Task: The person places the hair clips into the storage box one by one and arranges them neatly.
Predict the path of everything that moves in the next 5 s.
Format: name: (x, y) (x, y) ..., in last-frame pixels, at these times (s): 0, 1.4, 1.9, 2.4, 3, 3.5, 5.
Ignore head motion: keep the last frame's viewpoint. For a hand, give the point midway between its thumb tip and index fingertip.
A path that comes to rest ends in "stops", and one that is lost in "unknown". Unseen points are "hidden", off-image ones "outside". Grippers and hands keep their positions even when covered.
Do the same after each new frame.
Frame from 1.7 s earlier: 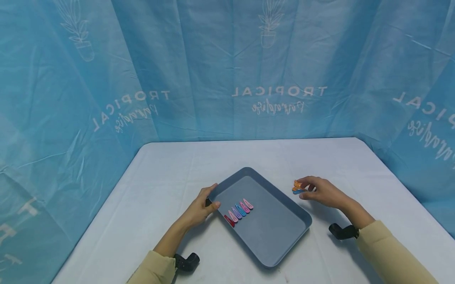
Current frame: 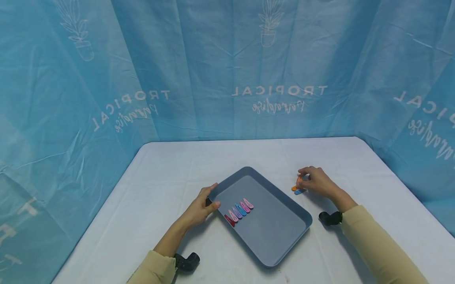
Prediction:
orange hair clip: (298, 181) (299, 179) (294, 173) (279, 172) (261, 184) (254, 195) (251, 201)
right hand: (292, 177) (293, 177) (287, 172) (273, 173) (254, 184) (247, 193) (244, 201)

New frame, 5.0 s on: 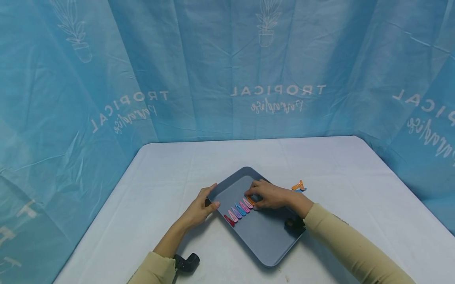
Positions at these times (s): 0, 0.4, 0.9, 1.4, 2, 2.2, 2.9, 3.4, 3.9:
right hand: (243, 201) (244, 199) (254, 186) (272, 177) (288, 178) (291, 180) (294, 183) stops

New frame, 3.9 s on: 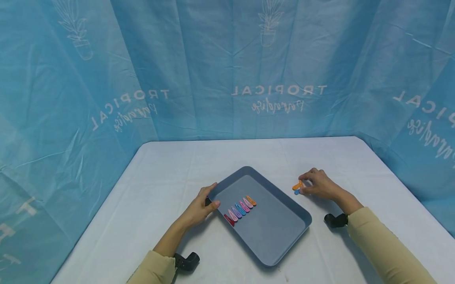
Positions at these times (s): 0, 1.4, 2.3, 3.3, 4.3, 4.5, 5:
orange hair clip: (301, 184) (297, 179) (275, 181) (258, 189) (256, 197) stops
right hand: (293, 184) (289, 177) (267, 180) (252, 189) (248, 197) stops

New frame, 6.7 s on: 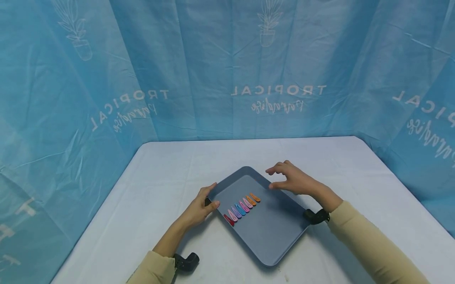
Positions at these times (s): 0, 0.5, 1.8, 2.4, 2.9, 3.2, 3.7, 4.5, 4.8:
blue hair clip: (301, 189) (301, 189) (301, 189) (299, 191) (299, 191) (299, 190) (292, 181) (274, 178) (268, 180)
right hand: (262, 180) (279, 178) (299, 194) (295, 191) (294, 190) (292, 188) (286, 181) (267, 178) (262, 179)

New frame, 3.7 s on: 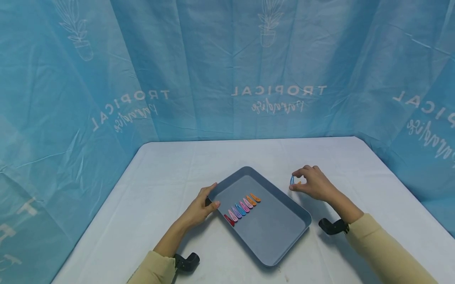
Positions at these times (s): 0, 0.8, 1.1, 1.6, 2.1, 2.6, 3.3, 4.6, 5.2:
blue hair clip: (292, 181) (274, 178) (268, 180) (262, 185) (259, 191) (259, 194) stops
right hand: (286, 181) (267, 178) (262, 179) (256, 184) (252, 191) (252, 194) (252, 194) (276, 177) (289, 181)

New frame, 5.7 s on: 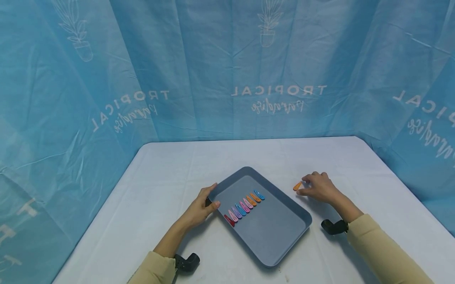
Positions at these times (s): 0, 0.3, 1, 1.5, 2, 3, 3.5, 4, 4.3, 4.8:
orange hair clip: (298, 185) (298, 186) (298, 186) (298, 186) (295, 183) (269, 180) (265, 184) (264, 189) (264, 191) hidden
right hand: (294, 186) (293, 187) (290, 186) (291, 186) (289, 182) (263, 180) (258, 183) (257, 188) (257, 191) unknown

